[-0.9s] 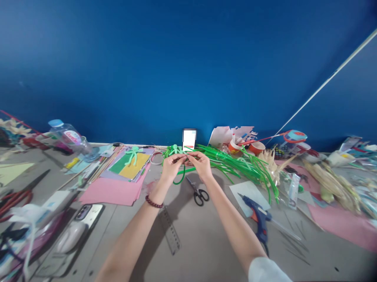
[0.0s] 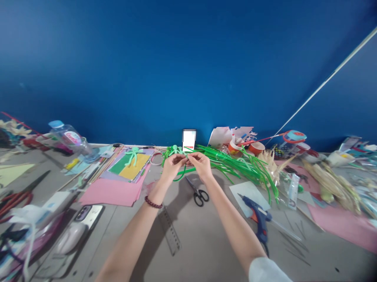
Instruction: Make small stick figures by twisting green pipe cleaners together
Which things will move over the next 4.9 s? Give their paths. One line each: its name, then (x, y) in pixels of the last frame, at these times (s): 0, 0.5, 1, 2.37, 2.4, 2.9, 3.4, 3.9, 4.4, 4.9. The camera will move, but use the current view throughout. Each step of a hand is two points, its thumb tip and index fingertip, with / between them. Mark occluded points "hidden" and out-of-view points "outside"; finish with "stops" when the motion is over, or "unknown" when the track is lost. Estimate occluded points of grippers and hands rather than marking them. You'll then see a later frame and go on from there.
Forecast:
green pipe cleaner: (183, 172) (183, 175) (183, 175) (197, 158) (197, 158) (199, 157) (200, 157) (199, 157) (191, 169) (191, 159)
left hand: (189, 159)/(187, 159) (189, 160)/(188, 167) (190, 161)/(190, 166) (193, 163)/(190, 169) (192, 163)/(190, 168) (192, 164)/(191, 170) (192, 164)/(192, 167) (191, 165)/(192, 167) (195, 163)/(196, 169) (192, 162)/(190, 169)
right hand: (188, 156)/(188, 156) (188, 156)/(187, 155) (188, 158)/(185, 158) (206, 147)/(204, 149) (206, 147)/(205, 149) (210, 146)/(209, 148) (211, 146)/(209, 148) (210, 146)/(209, 148) (197, 151)/(195, 154) (192, 159)/(189, 156)

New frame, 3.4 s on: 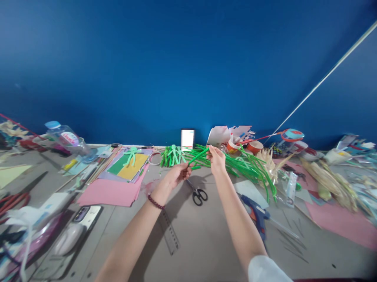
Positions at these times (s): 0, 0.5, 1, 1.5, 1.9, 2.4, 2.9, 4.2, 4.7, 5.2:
green pipe cleaner: (198, 157) (198, 157) (189, 169) (189, 159) (190, 162) (187, 161) (191, 162) (199, 156) (191, 159) (190, 168)
left hand: (190, 163)/(190, 167) (189, 164)/(190, 166) (193, 162)/(194, 168) (190, 161)/(188, 169) (190, 163)/(188, 170) (189, 161)/(186, 168) (190, 164)/(188, 172) (190, 162)/(190, 170) (187, 159)/(183, 169) (185, 159)/(182, 160)
right hand: (209, 145)/(207, 147) (208, 145)/(207, 147) (195, 151)/(194, 153) (190, 158)/(187, 155) (192, 161)/(188, 163) (190, 159)/(186, 159) (192, 159)/(191, 162) (210, 146)/(207, 149) (196, 159)/(193, 159) (190, 166)/(188, 166)

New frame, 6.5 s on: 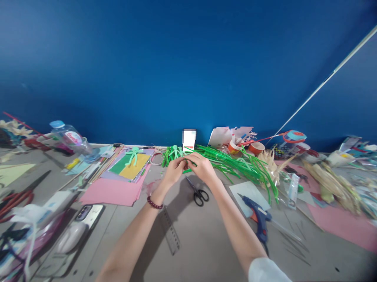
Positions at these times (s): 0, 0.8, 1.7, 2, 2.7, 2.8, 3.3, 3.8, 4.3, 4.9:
green pipe cleaner: (186, 159) (207, 171) (202, 172) (202, 171) (206, 171) (208, 171) (208, 170) (197, 166) (204, 150) (198, 156)
green pipe cleaner: (187, 171) (190, 172) (190, 165) (186, 153) (179, 157) (179, 155) (188, 155) (187, 154) (190, 158) (190, 160)
left hand: (185, 162)/(188, 167) (178, 173)/(180, 174) (187, 169)/(187, 170) (185, 163)/(184, 164) (184, 165)/(183, 163) (184, 164)/(184, 164) (189, 165)/(188, 166) (187, 167)/(189, 167) (188, 168)/(189, 172) (187, 167)/(188, 166)
right hand: (189, 161)/(182, 159) (201, 153)/(199, 152) (196, 156)/(194, 156) (198, 155)/(197, 155) (202, 154)/(201, 152) (202, 155)/(199, 153) (200, 157)/(195, 153) (202, 156)/(200, 153) (215, 149)/(214, 145) (205, 152)/(198, 148)

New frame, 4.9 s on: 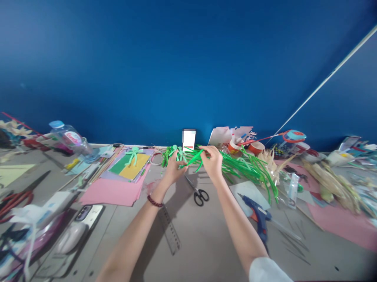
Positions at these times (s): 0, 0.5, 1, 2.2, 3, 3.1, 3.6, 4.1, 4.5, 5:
green pipe cleaner: (197, 156) (197, 159) (194, 169) (183, 169) (179, 161) (179, 161) (180, 164) (187, 170) (180, 162) (184, 158)
green pipe cleaner: (190, 160) (194, 156) (184, 150) (175, 146) (162, 151) (160, 151) (157, 151) (167, 152) (168, 151) (171, 149)
left hand: (186, 167)/(188, 166) (192, 165)/(194, 164) (192, 163)/(190, 166) (182, 156)/(178, 153) (164, 148)/(164, 150) (162, 147)/(162, 150) (159, 147)/(159, 150) (170, 150)/(170, 153) (174, 151)/(173, 154) (172, 149)/(161, 142)
right hand: (204, 152)/(198, 148) (202, 154)/(200, 146) (197, 154)/(193, 151) (180, 166)/(179, 159) (186, 165)/(183, 170) (187, 165)/(184, 171) (190, 169)/(189, 176) (183, 172)/(181, 164) (186, 164)/(182, 170) (191, 163)/(189, 168)

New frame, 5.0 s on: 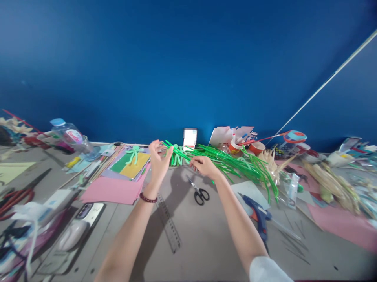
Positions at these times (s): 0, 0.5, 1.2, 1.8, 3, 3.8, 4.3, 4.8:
green pipe cleaner: (186, 157) (192, 160) (194, 161) (196, 163) (189, 157) (191, 162) (188, 157) (190, 142)
green pipe cleaner: (173, 148) (161, 161) (161, 162) (163, 164) (177, 161) (178, 161) (178, 161) (183, 158)
left hand: (173, 148)/(162, 141) (189, 163)/(192, 164) (188, 164)/(188, 166) (188, 165)/(189, 168) (183, 157)/(186, 157) (185, 156)/(186, 156) (185, 156)/(187, 158) (186, 155)/(185, 155)
right hand: (193, 162)/(190, 168) (193, 163)/(191, 169) (194, 164)/(193, 164) (195, 164)/(193, 165) (189, 157)/(187, 160) (190, 153)/(190, 158) (188, 155)/(186, 156) (189, 157)/(184, 157)

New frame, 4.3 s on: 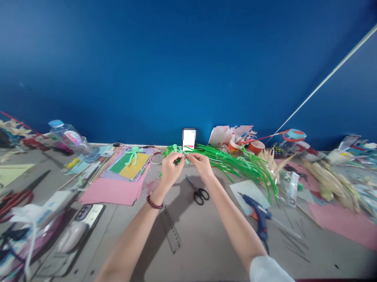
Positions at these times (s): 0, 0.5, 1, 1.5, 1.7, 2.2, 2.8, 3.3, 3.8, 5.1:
green pipe cleaner: (187, 157) (189, 142) (185, 141) (171, 144) (173, 142) (183, 142) (188, 142) (187, 140) (184, 139) (177, 140)
green pipe cleaner: (177, 161) (182, 158) (181, 164) (178, 175) (180, 161) (185, 161) (185, 161) (187, 160) (182, 177) (189, 174)

